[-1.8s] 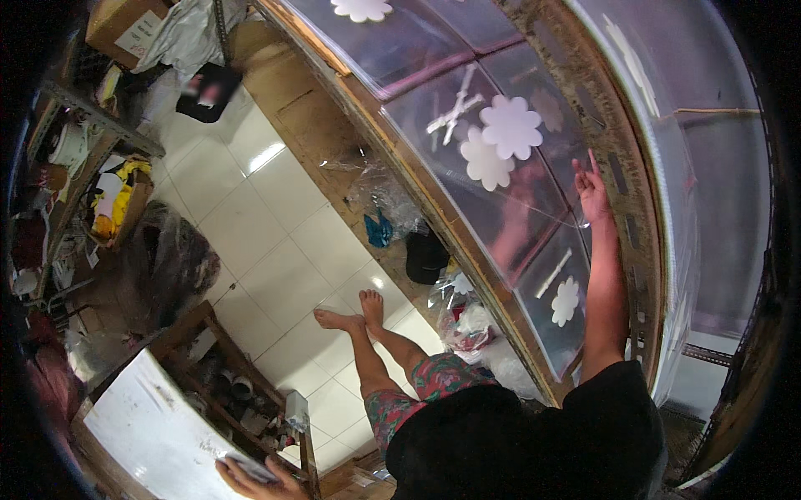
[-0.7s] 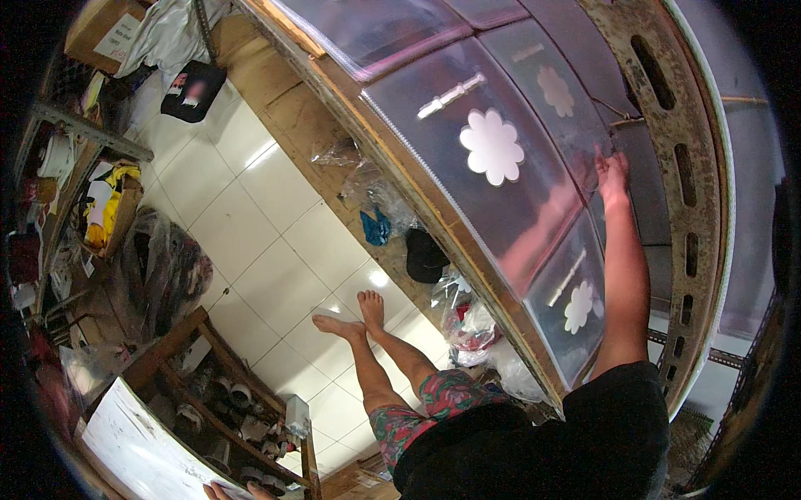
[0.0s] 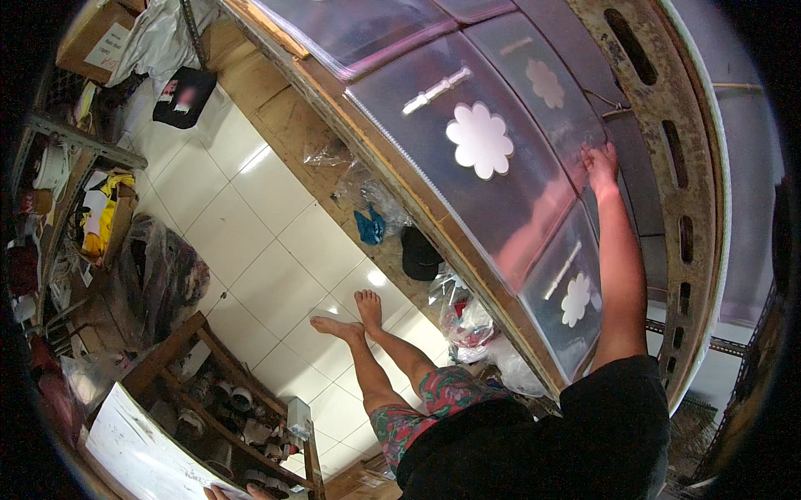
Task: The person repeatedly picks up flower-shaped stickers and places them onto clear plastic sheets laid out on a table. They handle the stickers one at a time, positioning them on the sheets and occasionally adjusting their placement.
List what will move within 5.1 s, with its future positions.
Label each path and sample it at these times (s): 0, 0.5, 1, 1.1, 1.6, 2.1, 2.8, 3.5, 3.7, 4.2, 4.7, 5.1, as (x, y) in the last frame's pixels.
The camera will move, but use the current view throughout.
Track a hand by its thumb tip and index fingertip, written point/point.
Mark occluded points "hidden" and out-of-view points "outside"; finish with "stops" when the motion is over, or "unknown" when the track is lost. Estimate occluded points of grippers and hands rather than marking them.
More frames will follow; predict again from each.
clear plastic sheet with white flower print: hidden hidden hidden hidden hidden outside outside (429, 150) (478, 137) (475, 132) (474, 131) (490, 145)
left hand: (251, 484)/(210, 487) (250, 484)/(218, 483) (270, 491)/(229, 493) outside unknown
right hand: (590, 153)/(606, 140) (581, 146)/(581, 140) (428, 206)/(412, 195) (368, 287)/(352, 277) (362, 434)/(350, 427) outside (475, 424)/(455, 411) (544, 178)/(541, 146) (553, 195)/(552, 174) (540, 193)/(538, 178) (539, 188)/(537, 176) (520, 210)/(521, 196)

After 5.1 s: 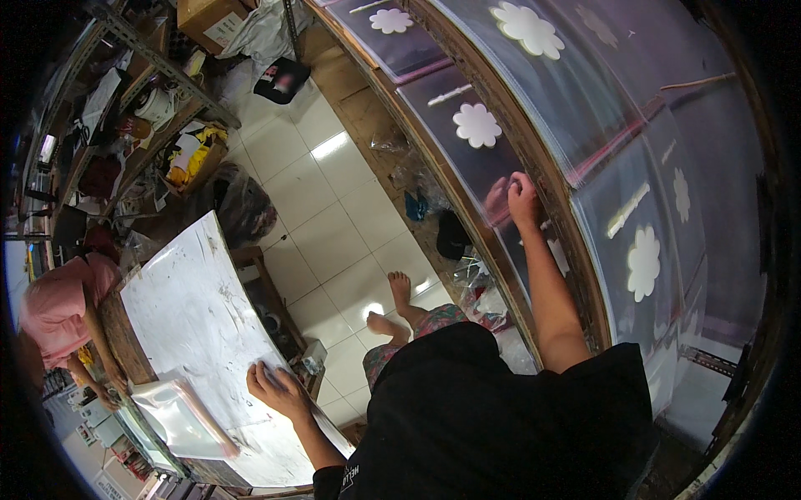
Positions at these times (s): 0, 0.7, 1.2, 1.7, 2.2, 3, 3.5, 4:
clear plastic sheet with white flower print: hidden hidden hidden hidden hidden (191, 437) (301, 425) (417, 336)
right hand: (512, 184)/(514, 176) outside unknown

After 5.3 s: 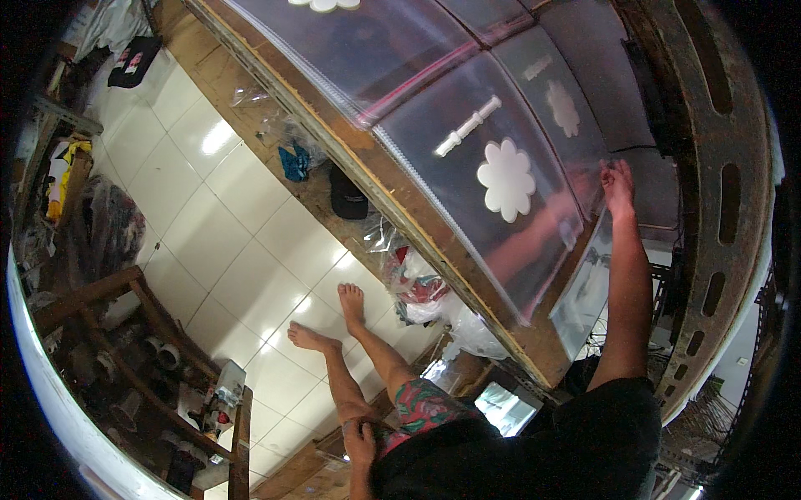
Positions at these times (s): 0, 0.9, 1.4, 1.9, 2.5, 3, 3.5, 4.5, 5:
left hand: (365, 425)/(364, 420) (363, 425)/(362, 419) (369, 430)/(356, 417) outside outside outside outside outside outside
right hand: (609, 174)/(620, 158) (587, 182)/(585, 174) (566, 173)/(561, 162) outside/(327, 495) outside (326, 496)/(295, 462) (355, 346)/(354, 331) outside (315, 470)/(280, 455)

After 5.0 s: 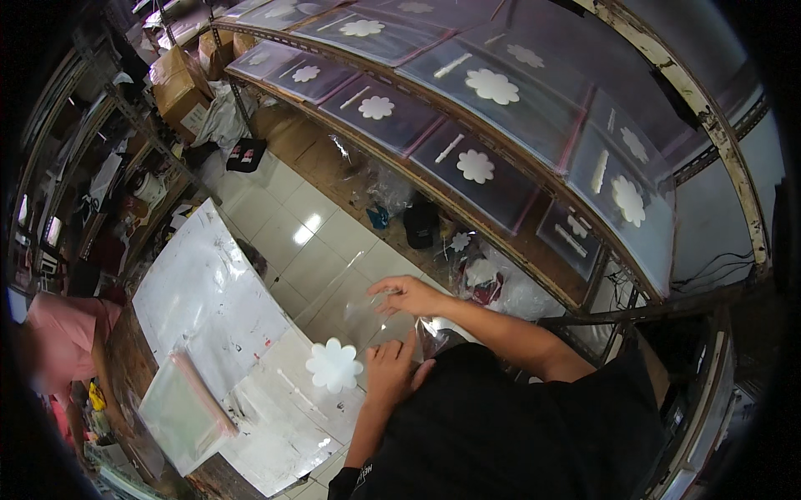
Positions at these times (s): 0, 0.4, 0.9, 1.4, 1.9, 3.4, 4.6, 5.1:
clear plastic sheet with white flower print: (334, 365) (401, 226) (473, 181) (471, 177) (472, 178) (472, 169) stops
clear plastic sheet with white flower print: hidden hidden hidden hidden hidden hidden (173, 454) (226, 416)
left hand: (424, 362)/(413, 333) (315, 355)/(291, 343) (321, 357)/(295, 346) (318, 358)/(295, 348) (319, 358)/(295, 347) (305, 379)/(292, 371) (220, 449)/(184, 444) (289, 418)/(273, 400)
right hand: (386, 303)/(368, 291) (461, 195)/(454, 166) (526, 205)/(532, 196) (520, 194)/(525, 186) (526, 194)/(528, 188) (434, 317)/(435, 313) (432, 329)/(430, 324) (373, 334)/(366, 328)

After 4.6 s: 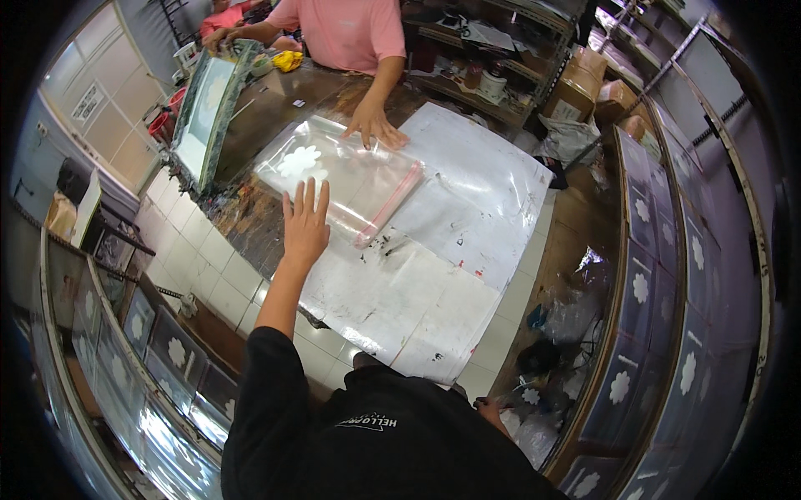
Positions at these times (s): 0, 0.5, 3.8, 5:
clear plastic sheet with white flower print: (302, 166) (402, 243) outside (581, 492)
left hand: (322, 224)/(325, 182) (409, 309)/(428, 291) (448, 331)/(455, 303) (351, 295)/(351, 276)
right hand: (474, 402)/(476, 398) (499, 363)/(496, 354) (602, 498)/(609, 490) (457, 421)/(460, 416)

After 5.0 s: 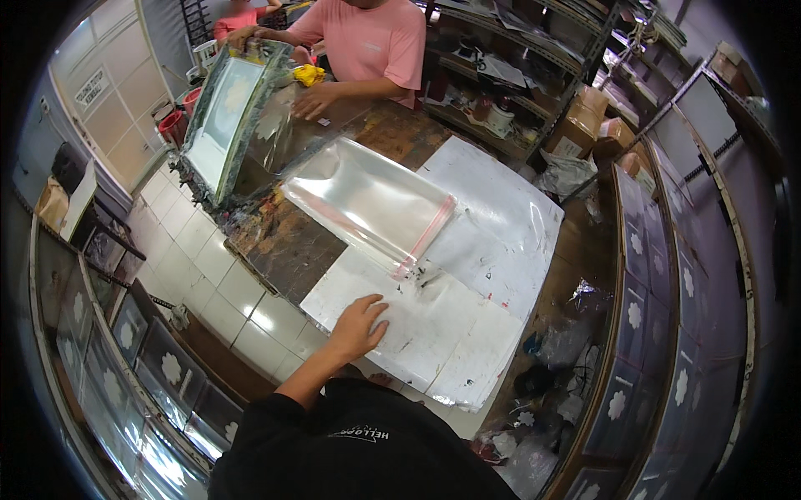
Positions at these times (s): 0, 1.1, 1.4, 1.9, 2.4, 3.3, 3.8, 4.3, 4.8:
clear plastic sheet with white flower print: hidden (381, 266) (444, 333) (553, 455) hidden hidden hidden hidden hidden
left hand: (387, 324)/(388, 305) (425, 336)/(451, 321) (468, 413)/(499, 405) (518, 484)/(553, 467) (526, 469)/(541, 467) (498, 493)/(508, 492) (492, 489)/(500, 489) (485, 478)/(493, 477) (474, 465)/(486, 465)
right hand: (451, 439)/(453, 434) (514, 417)/(511, 403) (515, 404)/(509, 387) (608, 477)/(620, 459) unknown

